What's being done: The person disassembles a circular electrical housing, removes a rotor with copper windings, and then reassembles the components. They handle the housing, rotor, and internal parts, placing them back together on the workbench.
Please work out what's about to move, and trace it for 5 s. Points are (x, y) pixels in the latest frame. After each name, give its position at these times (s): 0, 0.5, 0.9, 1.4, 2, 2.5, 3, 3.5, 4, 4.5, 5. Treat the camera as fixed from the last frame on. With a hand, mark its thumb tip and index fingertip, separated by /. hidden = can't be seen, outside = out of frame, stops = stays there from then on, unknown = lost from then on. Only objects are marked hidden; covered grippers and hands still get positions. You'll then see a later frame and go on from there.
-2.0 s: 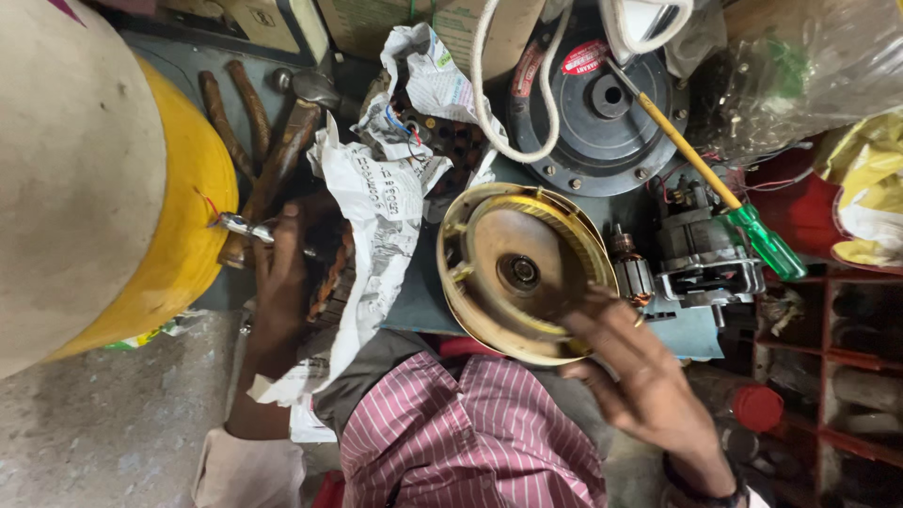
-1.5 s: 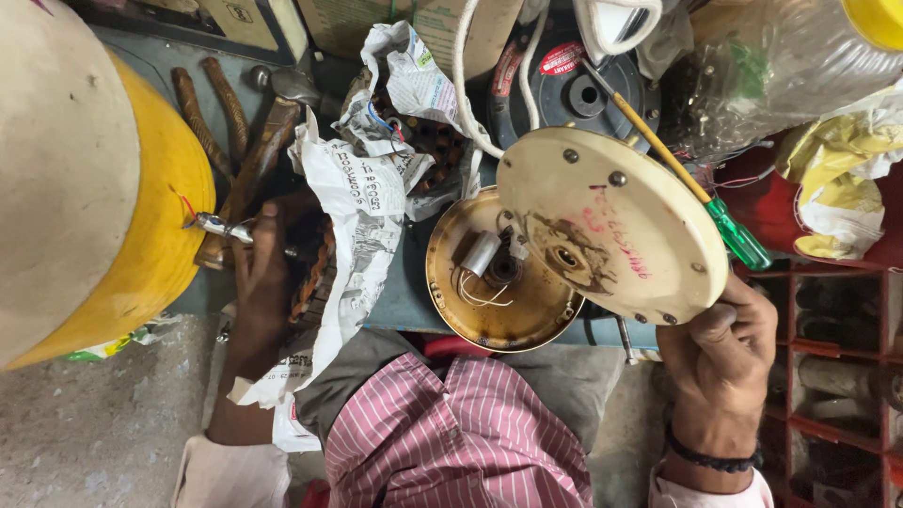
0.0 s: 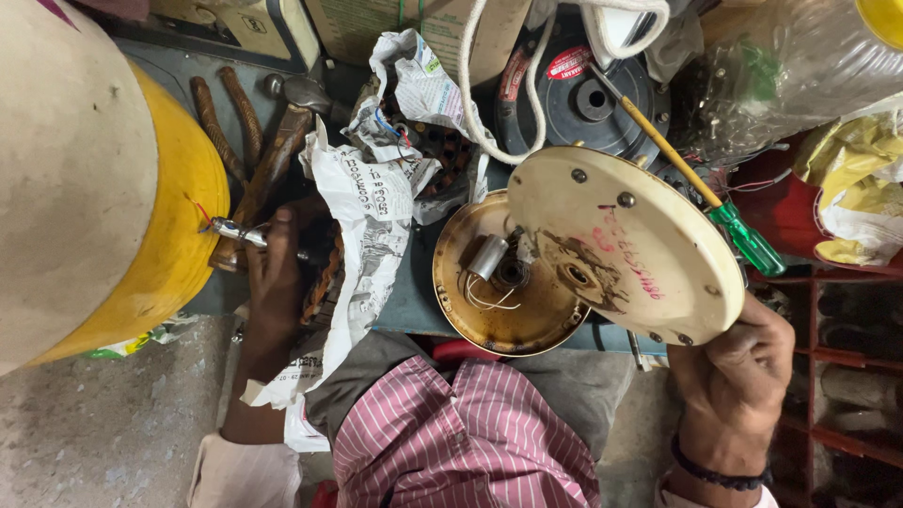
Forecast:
cream motor housing cover: (625, 246) (631, 251) (636, 259) (652, 266) (619, 274) (592, 288) (549, 300) (532, 294) (532, 280) (544, 283) (548, 284)
copper-wound stator with shaft: (319, 271) (329, 271) (360, 278) (350, 269) (344, 271) (323, 270) (313, 270) (321, 262) (350, 286) stops
crumpled newspaper sheet: (364, 240) (370, 245) (399, 283) (383, 283) (377, 283) (373, 311) stops
left hand: (299, 231)/(294, 200) (293, 228)/(317, 225) (336, 236)/(357, 241) (336, 227)/(322, 211) (349, 259)/(309, 207) (315, 290)/(302, 236) (323, 297)/(305, 258) (325, 291)/(315, 255) (322, 222)/(312, 180) (401, 180)/(385, 79) (369, 163)/(361, 132)
right hand: (752, 342)/(692, 290) (724, 358)/(699, 301) (725, 365)/(701, 310) (739, 380)/(710, 320) (690, 382)/(684, 317) (666, 378)/(661, 317) (606, 385)/(613, 318) (563, 390)/(577, 333) (558, 368)/(535, 326) (532, 376)/(521, 332) (525, 379)/(519, 335)

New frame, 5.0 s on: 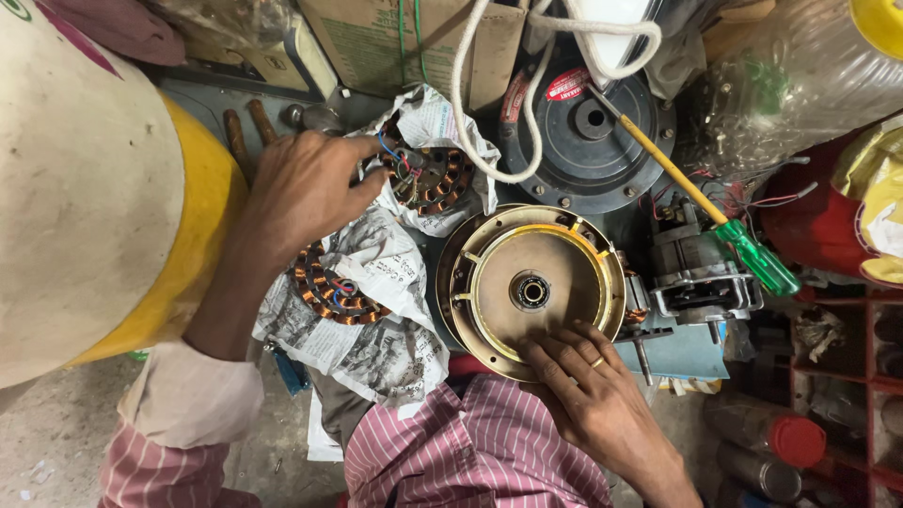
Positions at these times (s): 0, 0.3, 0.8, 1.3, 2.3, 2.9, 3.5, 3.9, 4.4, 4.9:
copper-wound stator with shaft: (427, 174) (430, 172) (450, 113) (537, 194) (414, 131) (522, 285) (516, 310) (531, 330) (539, 325) (696, 293)
crumpled newspaper wrapper with colored print: (437, 131) (437, 131) (438, 108) (585, 167) (551, 443) outside outside hidden hidden hidden
left hand: (385, 179)/(378, 151) (428, 145)/(422, 132) (344, 22)/(347, 30) (297, 56)/(351, 68) (167, 12)/(220, 27) (480, 193)/(490, 180) (541, 246)/(534, 212) (548, 298)/(550, 260) (587, 361)/(570, 320) (444, 398)/(407, 348)
right hand: (534, 390)/(527, 345) (523, 403)/(527, 342) (561, 393)/(580, 342) (601, 287)/(612, 259) (662, 443)/(663, 413) (749, 402)/(761, 379) (781, 388)/(793, 372) (780, 423)/(806, 395) (532, 334)/(545, 293) (789, 276)/(740, 242)

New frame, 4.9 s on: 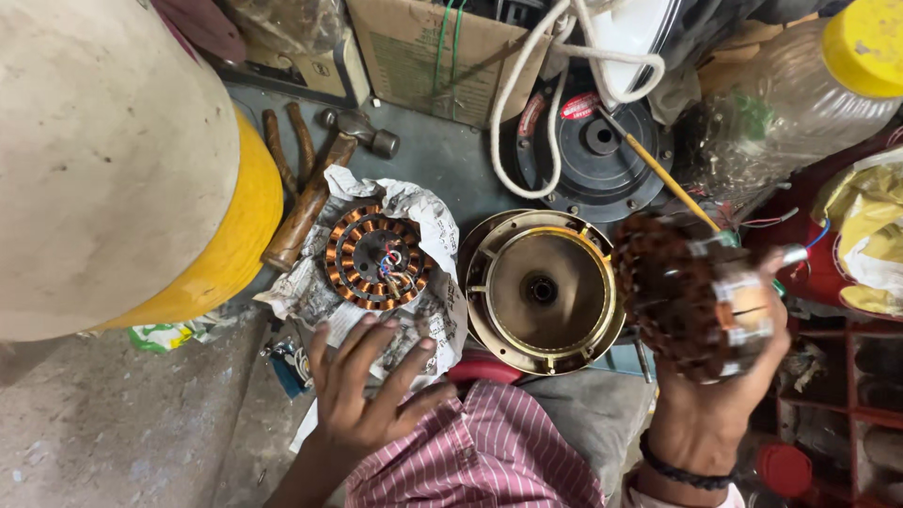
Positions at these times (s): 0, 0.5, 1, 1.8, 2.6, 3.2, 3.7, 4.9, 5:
copper-wound stator with shaft: (377, 257) (374, 241) (380, 199) stops
copper-wound stator with shaft: (694, 296) (746, 310) (772, 318) (650, 363) (570, 353) (575, 349) (721, 408) (794, 443) (809, 452)
crumpled newspaper sheet: (388, 296) (403, 256) (399, 206) (412, 232) stops
left hand: (458, 388)/(427, 335) (400, 293)/(399, 245) (390, 232)/(398, 190) (469, 335)/(472, 302) (525, 368)/(520, 396) (497, 336)/(534, 340) (605, 428)/(613, 399) (511, 360)/(527, 332) (492, 346)/(511, 323)
right hand: (776, 283)/(732, 252) (824, 336)/(783, 275) (856, 358)/(809, 290) (746, 372)/(719, 363) (713, 359)/(713, 356) (693, 380)/(695, 317) (665, 481)/(679, 376) (743, 499)/(752, 417) (746, 498)/(755, 417)

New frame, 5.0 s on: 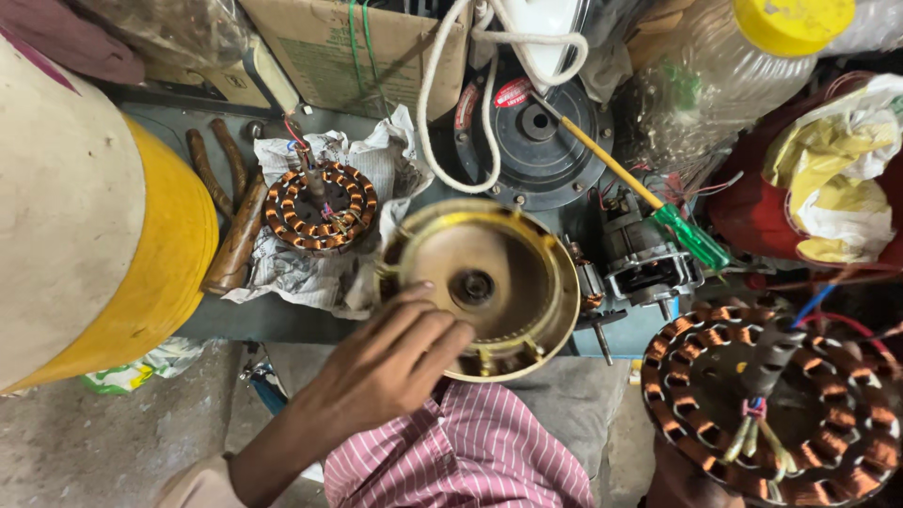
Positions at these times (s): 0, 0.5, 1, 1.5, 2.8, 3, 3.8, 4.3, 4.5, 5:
cream motor housing cover: (477, 288) (397, 181) (400, 180) (407, 187) (341, 126) (338, 130) (341, 148) stops
copper-wound stator with shaft: (769, 406) (734, 381) (691, 372) (681, 371) (688, 374) (692, 375) (690, 379) (681, 380) (686, 380) (678, 375)
left hand: (445, 346)/(460, 321) (372, 231)/(393, 207) (371, 237)/(388, 214) (378, 255)/(390, 224) (260, 141)/(282, 96) (262, 141)/(279, 95) (294, 199)/(321, 145) (463, 281)/(473, 235) (466, 281)/(472, 224) (404, 245)/(392, 210)
right hand: (713, 460)/(718, 378) (692, 458)/(697, 380) (657, 458)/(660, 381) (645, 457)/(649, 381) (655, 459)/(660, 385) (655, 460)/(659, 386) (650, 469)/(650, 401) (639, 464)/(649, 397) (636, 463)/(641, 401) (634, 462)/(636, 396)

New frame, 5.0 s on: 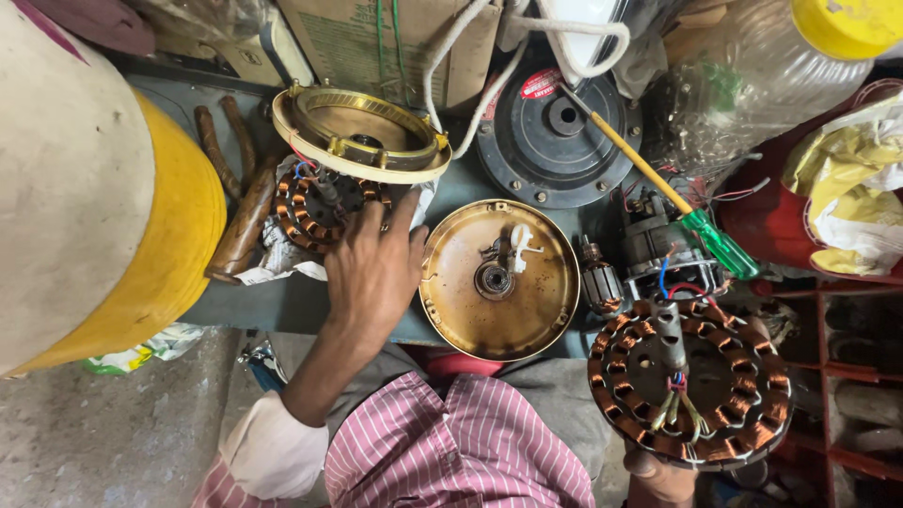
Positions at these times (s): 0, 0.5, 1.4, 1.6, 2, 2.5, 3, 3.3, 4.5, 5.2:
copper-wound stator with shaft: (689, 382) (690, 388) (477, 358) (422, 345) (342, 330) (342, 315) (344, 315) (345, 315) (323, 332) (290, 323)
small white plastic piece: (521, 247) (521, 247) (521, 247) (521, 247) (514, 240) (508, 238) (448, 180) (447, 190) (447, 205) (447, 205)
left hand: (419, 235)/(410, 199) (434, 232)/(433, 213) (436, 341)/(471, 328) (375, 327)/(413, 322) (328, 332)/(334, 306) (337, 312)/(341, 295) (340, 317)/(345, 301) (346, 319)/(346, 300) (274, 337)/(295, 329) (217, 324)/(263, 271)
right hand: (638, 467)/(643, 401) (601, 404)/(641, 324) (491, 381)/(562, 279) (542, 289)/(558, 242) (518, 260)/(531, 226) (515, 258)/(525, 228) (462, 209)/(451, 167) (474, 201)/(457, 174) (510, 266)/(493, 230) (412, 311)/(378, 278)

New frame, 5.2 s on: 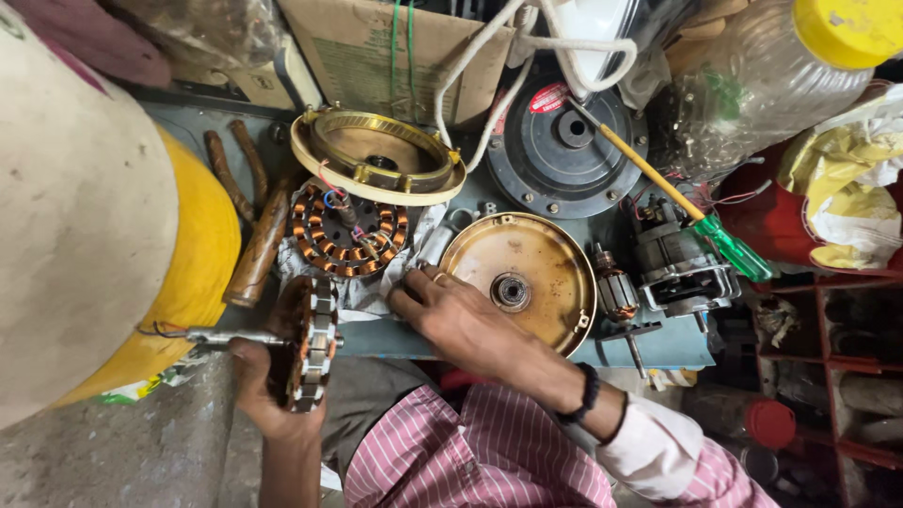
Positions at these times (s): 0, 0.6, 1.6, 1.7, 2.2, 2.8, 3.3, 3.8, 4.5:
copper-wound stator with shaft: (308, 343) (362, 354) (476, 322) (493, 302) (512, 286) (494, 275) (511, 280) (501, 276) (481, 274)
left hand: (237, 349)/(277, 292) (279, 357)/(349, 299) (417, 299)/(459, 287) (445, 282)/(469, 283) (481, 252)/(498, 254) (446, 241)/(477, 242) (488, 247)/(506, 248) (462, 236)/(492, 241) (434, 245)/(476, 240)
right hand: (428, 325)/(393, 293) (468, 382)/(474, 350) (550, 353)/(557, 330) (573, 356)/(577, 337) (586, 357)/(592, 342) (514, 315)/(530, 294) (531, 319)/(543, 309) (520, 298)/(540, 271) (510, 385)/(533, 346)

